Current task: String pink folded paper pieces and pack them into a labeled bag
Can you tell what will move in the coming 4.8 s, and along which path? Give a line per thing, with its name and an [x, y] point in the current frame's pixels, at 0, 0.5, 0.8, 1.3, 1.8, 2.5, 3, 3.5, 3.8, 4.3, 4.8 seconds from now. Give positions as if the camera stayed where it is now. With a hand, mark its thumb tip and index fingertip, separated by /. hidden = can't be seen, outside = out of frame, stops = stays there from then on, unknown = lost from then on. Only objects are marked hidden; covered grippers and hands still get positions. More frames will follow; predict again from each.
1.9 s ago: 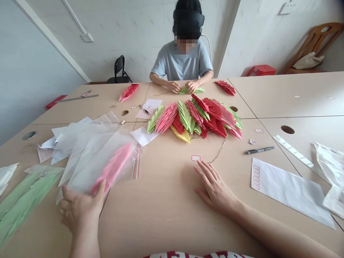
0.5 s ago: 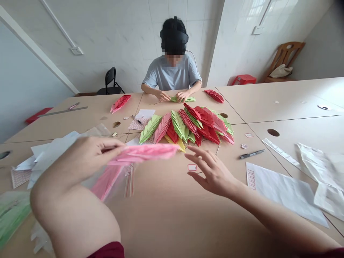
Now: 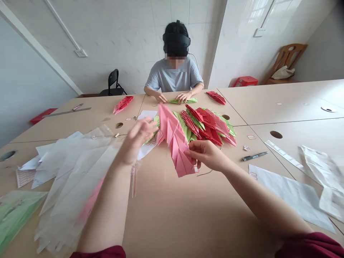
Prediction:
string of pink folded paper pieces: [175, 140] [186, 161] [193, 170] [191, 142] [201, 159] [180, 139] [187, 144] [198, 161] [202, 160] [199, 155] [202, 156]
left hand: [148, 125]/[154, 120] [158, 130]/[164, 137] [145, 125]/[149, 131] [178, 142]/[177, 137] [199, 167]/[201, 154] [168, 142]/[168, 136] [171, 149]/[170, 144] [181, 160]/[179, 160] [182, 161]/[179, 164] [169, 153]/[168, 152] [175, 161]/[177, 159]
right hand: [186, 154]/[188, 157] [201, 164]/[205, 167] [207, 176]/[214, 175] [193, 153]/[194, 156] [205, 144]/[204, 144] [216, 122]/[196, 138] [238, 126]/[238, 136] [223, 141]/[225, 138] [181, 169]/[178, 153] [192, 161]/[188, 146] [192, 160]/[188, 157]

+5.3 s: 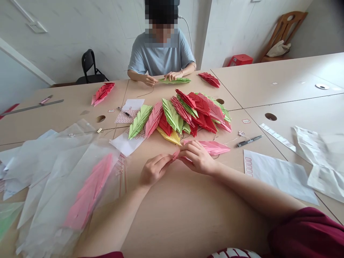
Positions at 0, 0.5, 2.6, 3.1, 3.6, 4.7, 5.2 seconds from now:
left hand: [170, 161]/[175, 158] [172, 164]/[178, 160] [169, 156]/[168, 157] [168, 154]/[167, 155] [167, 154]/[167, 154] [167, 158]/[171, 159] [167, 158]/[170, 160]

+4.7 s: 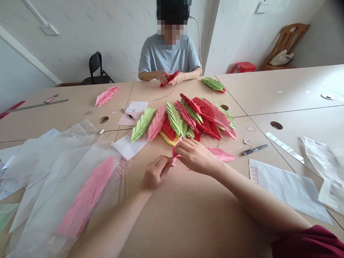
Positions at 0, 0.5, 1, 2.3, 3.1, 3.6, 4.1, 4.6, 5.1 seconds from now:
string of pink folded paper pieces: [204, 154] [206, 155] [194, 155] [189, 157] [191, 158] [191, 158] [190, 159] [191, 156] [191, 156]
left hand: [171, 164]/[174, 165] [171, 164]/[174, 167] [173, 165]/[176, 163] [173, 164]/[175, 165] [173, 162]/[175, 160] [175, 164]/[177, 158] [182, 159]/[181, 156] [175, 158]/[175, 158] [178, 162]/[179, 163]
right hand: [179, 155]/[178, 157] [180, 156]/[180, 159] [188, 156]/[184, 155] [185, 159]/[183, 158] [192, 153]/[189, 155] [193, 155]/[191, 158] [188, 155]/[188, 158] [195, 150]/[195, 154] [194, 154]/[191, 155]

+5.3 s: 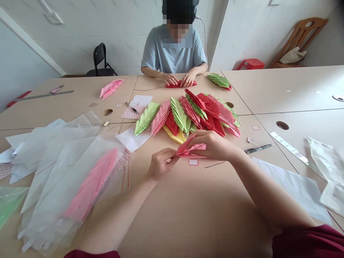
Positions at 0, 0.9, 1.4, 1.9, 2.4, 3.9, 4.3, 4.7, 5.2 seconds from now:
string of pink folded paper pieces: [192, 150] [190, 153] [195, 154] [192, 154] [192, 152] [188, 149] [185, 149] stops
left hand: [180, 157]/[180, 159] [183, 161]/[178, 169] [186, 165]/[182, 173] [178, 156]/[177, 146] [178, 155]/[178, 154] [180, 155]/[176, 160] [180, 157]/[173, 166] [177, 156]/[175, 162] [175, 155]/[173, 163]
right hand: [191, 154]/[187, 153] [187, 159]/[182, 157] [194, 154]/[193, 152] [193, 149]/[188, 149] [186, 153]/[181, 154] [183, 151]/[187, 152] [186, 152]/[186, 154] [182, 152]/[184, 155] [188, 145]/[190, 150]

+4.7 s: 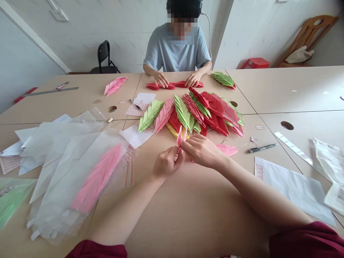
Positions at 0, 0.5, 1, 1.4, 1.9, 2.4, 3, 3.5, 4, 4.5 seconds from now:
string of pink folded paper pieces: [186, 145] [187, 147] [187, 142] [186, 143] [189, 145] [192, 143] [185, 150] [191, 149] [195, 148] [196, 146]
left hand: [180, 152]/[178, 158] [178, 151]/[176, 160] [171, 144]/[176, 151] [185, 151]/[184, 155] [187, 154]/[187, 158] [186, 152]/[185, 150] [183, 149]/[183, 149] [176, 148]/[177, 146] [179, 148]/[179, 146] [177, 146]/[179, 149]
right hand: [186, 148]/[187, 152] [192, 142]/[194, 147] [188, 143]/[188, 144] [189, 148]/[188, 150] [194, 147]/[198, 149] [193, 146]/[190, 142] [190, 147]/[189, 144] [195, 142]/[191, 143] [198, 137]/[191, 135] [195, 136]/[194, 135]

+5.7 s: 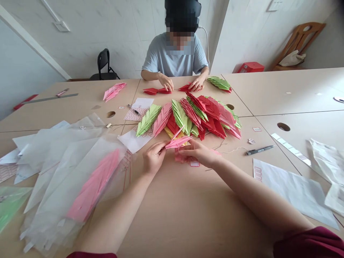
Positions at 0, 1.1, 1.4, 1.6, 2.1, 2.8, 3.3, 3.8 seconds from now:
left hand: [165, 147]/[170, 142] [173, 150]/[172, 150] [178, 155]/[179, 153] [179, 156]/[178, 160] [177, 157]/[176, 164] [180, 155]/[178, 156] [179, 153]/[178, 155] [182, 156]/[180, 158]
right hand: [180, 151]/[180, 144] [193, 139]/[190, 138] [184, 149]/[184, 150] [184, 151]/[184, 155] [184, 153]/[184, 157] [191, 146]/[188, 149] [184, 151]/[182, 151] [192, 143]/[192, 142]

